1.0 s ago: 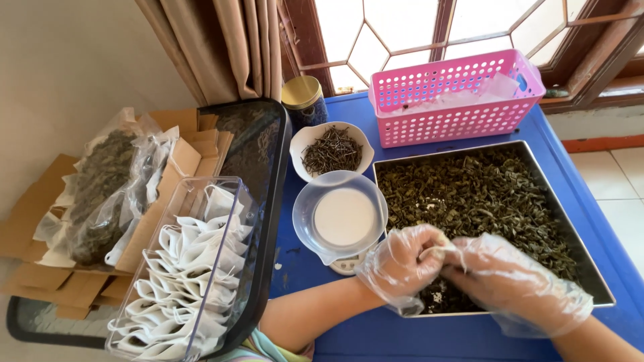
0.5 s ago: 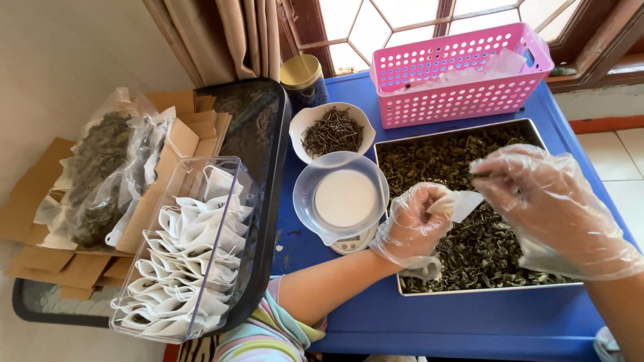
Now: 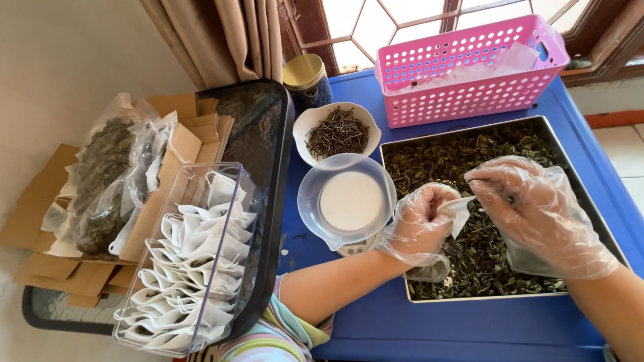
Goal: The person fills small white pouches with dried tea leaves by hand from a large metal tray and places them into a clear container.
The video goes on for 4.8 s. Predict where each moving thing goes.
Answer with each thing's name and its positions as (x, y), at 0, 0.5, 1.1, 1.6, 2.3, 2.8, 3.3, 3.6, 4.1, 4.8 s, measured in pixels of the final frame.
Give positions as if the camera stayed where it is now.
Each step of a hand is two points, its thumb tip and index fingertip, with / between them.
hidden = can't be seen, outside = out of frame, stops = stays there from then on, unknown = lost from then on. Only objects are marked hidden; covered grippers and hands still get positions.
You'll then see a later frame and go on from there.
small white tea pouch: (458, 214) (457, 219) (453, 221) (463, 199) (456, 203) (458, 202) (454, 200) (460, 200) (462, 198) (469, 195)
left hand: (455, 206)/(457, 205) (452, 201)/(451, 198) (451, 199)/(452, 200) (450, 206)/(445, 199) (454, 209)/(457, 202) (452, 207)/(452, 212) stops
right hand: (477, 188)/(471, 179) (472, 199)/(465, 187) (462, 208)/(467, 209) (494, 197)/(483, 200) (470, 209)/(477, 209) (465, 221)/(466, 215) (460, 218)/(460, 211) (463, 218)/(464, 211) (462, 223)/(461, 215) (465, 219)/(467, 213)

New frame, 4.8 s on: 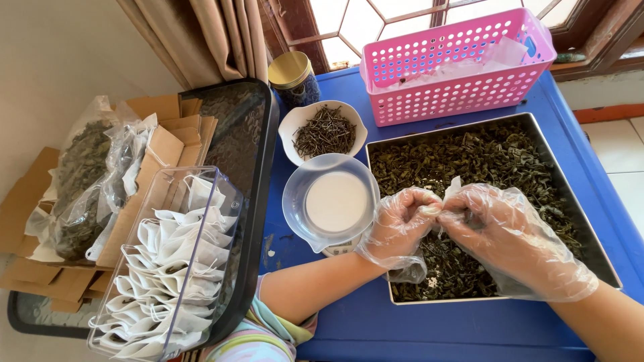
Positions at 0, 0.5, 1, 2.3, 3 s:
small white tea pouch: (450, 194) (447, 193) (449, 193) (451, 183) (433, 196)
right hand: (445, 219)/(447, 213) (448, 221)/(449, 218) (446, 215)/(446, 216) (465, 213)/(443, 201) (451, 214)/(450, 215)

